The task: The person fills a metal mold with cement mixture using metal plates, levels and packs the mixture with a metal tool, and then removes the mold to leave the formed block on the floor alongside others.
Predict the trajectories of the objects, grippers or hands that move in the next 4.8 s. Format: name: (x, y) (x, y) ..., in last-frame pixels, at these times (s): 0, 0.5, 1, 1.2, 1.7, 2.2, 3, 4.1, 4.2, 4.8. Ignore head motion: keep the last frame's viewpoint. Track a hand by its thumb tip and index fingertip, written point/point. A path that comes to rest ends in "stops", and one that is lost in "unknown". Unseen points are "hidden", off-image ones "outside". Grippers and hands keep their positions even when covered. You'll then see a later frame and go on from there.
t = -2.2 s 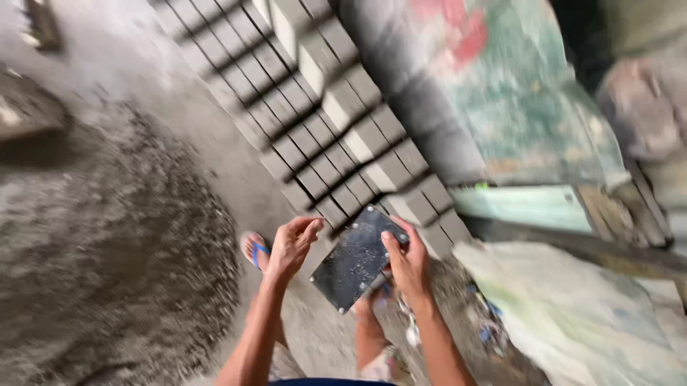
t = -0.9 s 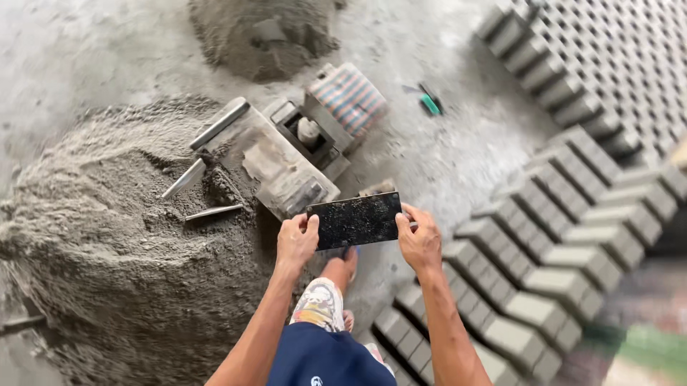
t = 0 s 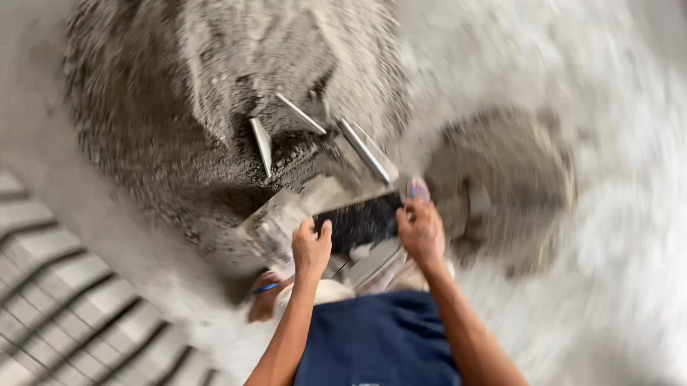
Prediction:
black studded base plate: (360, 222) (348, 238) (350, 166) (330, 199) (329, 202) (330, 209) stops
rectangular metal mold with handles: (336, 277) (336, 277) (336, 277) (336, 277) (336, 277) (336, 277) (344, 267) (337, 198) stops
metal scooping plate: (262, 146) (262, 146) (262, 146) (262, 146) (262, 146) (262, 146) (262, 146) (262, 146) (262, 146) outside
metal scooping plate: (301, 114) (301, 114) (301, 114) (301, 114) (301, 114) (301, 114) (301, 114) (301, 114) (301, 114) outside
left hand: (329, 228)/(318, 229) (332, 252)/(301, 233) (337, 179)/(300, 157) (317, 213)/(285, 194) (316, 214)/(285, 193) (304, 249)/(295, 257) (289, 253)/(290, 257) (235, 182)/(240, 182) (248, 147)/(238, 136) outside
right hand: (400, 217)/(405, 208) (382, 254)/(393, 237) (381, 178)/(397, 160) (366, 210)/(376, 195) (361, 216)/(375, 201) (380, 276)/(380, 271) (391, 263)/(395, 262) (419, 186)/(419, 193) (419, 152)/(423, 138) outside

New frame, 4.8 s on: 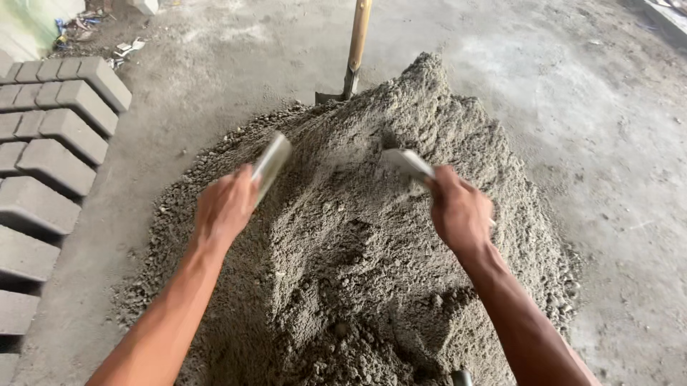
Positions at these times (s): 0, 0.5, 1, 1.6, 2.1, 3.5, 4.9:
metal scooping plate: (269, 166) (305, 249) (295, 289) (291, 321) (329, 384) (261, 361) outside
metal scooping plate: (410, 165) (353, 244) (394, 271) (422, 293) (429, 359) (325, 360) outside
left hand: (254, 188)/(247, 192) (296, 291)/(294, 285) (292, 323)/(298, 327) outside/(292, 367) outside outside/(246, 374) outside
right hand: (428, 186)/(427, 185) (365, 259)/(363, 259) (406, 294)/(391, 296) (421, 347)/(412, 352) outside (336, 377)/(336, 359) outside

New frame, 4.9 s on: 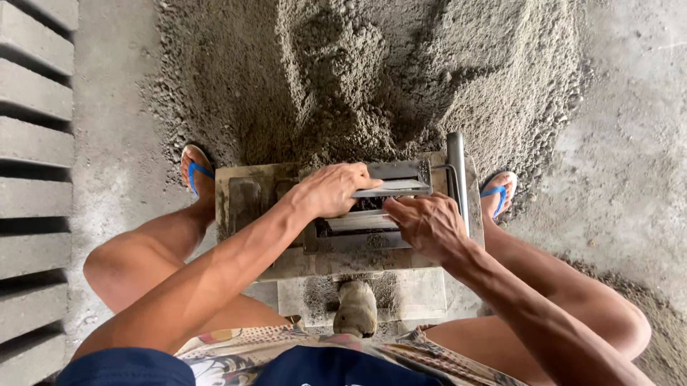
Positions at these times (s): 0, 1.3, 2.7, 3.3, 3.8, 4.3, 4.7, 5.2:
metal scooping plate: (386, 188) (375, 174) (349, 87) stops
metal scooping plate: (360, 222) (369, 222) (404, 86) stops
wooden tamper block with handle: hidden hidden (189, 344) (186, 321) (137, 220) (392, 184) (401, 185) (387, 206)
steel pipe: (458, 188) (458, 188) hidden hidden hidden (459, 192) (467, 189) (507, 200)
left hand: (352, 200)/(378, 190) (329, 201)/(357, 185) (157, 282)/(145, 271) (215, 314)/(205, 308) (234, 198)/(218, 150) (404, 208)/(386, 177) (424, 217)/(407, 185) (413, 221)/(400, 185)
right hand: (396, 220)/(391, 217) (411, 225)/(395, 219) (120, 252)/(133, 252) (107, 317)/(131, 312) (391, 163)/(399, 151) (449, 188)/(468, 184) (456, 189)/(470, 190) (499, 173)/(480, 194)

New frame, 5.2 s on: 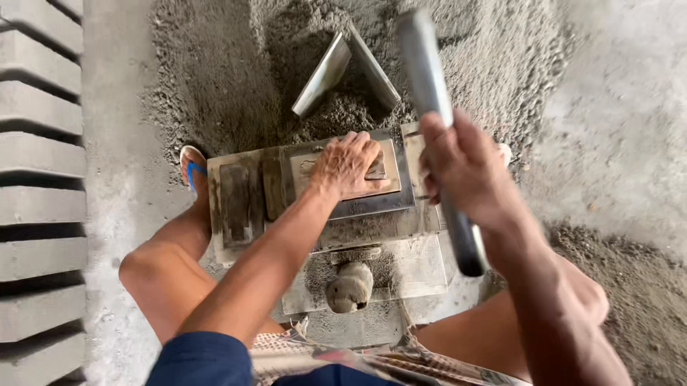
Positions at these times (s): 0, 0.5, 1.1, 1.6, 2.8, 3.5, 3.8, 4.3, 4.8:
wooden tamper block with handle: (347, 172) (323, 160) (332, 170) (329, 168) (330, 170) (344, 169) stops
steel pipe: (438, 142) (382, 211) (385, 211) (374, 197) (355, 194) (383, 159) (372, 212) (355, 222) (383, 242)
left hand: (385, 191)/(369, 158) (316, 199)/(305, 148) (314, 213)/(311, 158) (317, 213)/(311, 155) (324, 213)/(310, 151) (323, 208)/(315, 161) (323, 210)/(316, 164) (321, 212)/(313, 165) (328, 211)/(315, 158)
right hand: (431, 119)/(424, 145) (369, 187)/(369, 207) (368, 184)/(373, 206) (366, 182)/(369, 199) (334, 189)/(340, 217) (373, 183)/(379, 185) (362, 194)/(362, 210) (348, 200)/(344, 223) (373, 211)/(371, 241)

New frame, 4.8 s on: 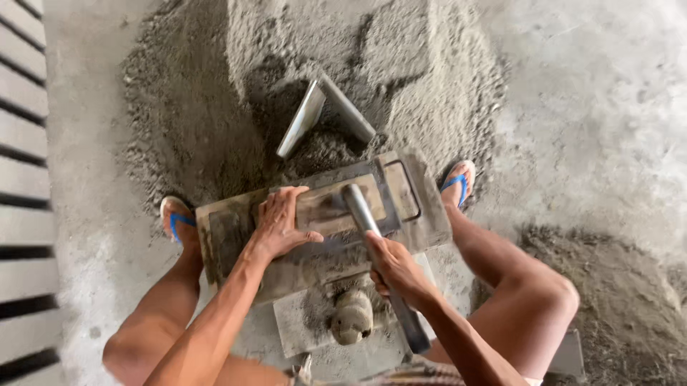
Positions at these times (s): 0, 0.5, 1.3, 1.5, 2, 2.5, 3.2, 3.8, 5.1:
wooden tamper block with handle: (335, 206) (337, 209) (71, 287) (102, 345) (183, 377) (206, 340) stops
steel pipe: (384, 266) (393, 182) (364, 215) (364, 215) (364, 215) (383, 172) (398, 179) stops
flat grey metal scraper: (568, 355) hidden hidden hidden hidden hidden hidden outside (658, 354)
left hand: (327, 244)/(307, 196) (354, 229)/(340, 203) (113, 286)/(76, 271) (143, 345)/(111, 328) (194, 348)/(173, 338) (334, 200)/(327, 172) (507, 212)/(512, 202) (578, 348)/(560, 336) (671, 290)/(662, 274)
right hand: (371, 238)/(372, 266) (394, 207)/(391, 203) (110, 264)/(86, 250) (120, 336)/(99, 329) (116, 357)/(90, 351) (366, 206)/(377, 183) (545, 226)/(547, 210) (543, 368)/(541, 371) (628, 360)/(637, 369)

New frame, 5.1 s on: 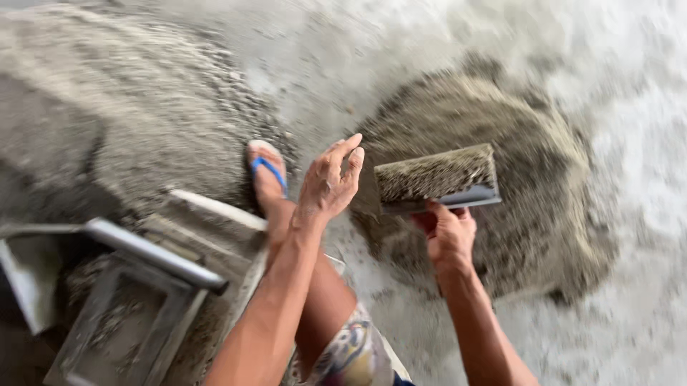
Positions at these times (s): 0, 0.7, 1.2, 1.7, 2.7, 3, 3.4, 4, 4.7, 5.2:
flat grey metal scraper: (438, 182) (138, 313) (93, 314) (130, 312) (141, 263) (102, 316) (123, 316) (141, 242) (134, 299) (195, 190)
left hand: (358, 155)/(359, 142) (74, 369)/(62, 348) outside (68, 373)/(53, 357) (61, 383)/(49, 359) outside outside/(34, 375) (64, 383)/(49, 361) (67, 385)/(50, 364) (137, 239)/(143, 215)
right hand: (429, 205)/(441, 204) (163, 325)/(171, 307) (103, 314)/(95, 285) (123, 311)/(126, 257) (132, 281)/(140, 259) (101, 333)/(122, 310) (128, 327)/(121, 284) (145, 246)/(141, 221) (136, 300)/(149, 260) (199, 199)/(210, 161)

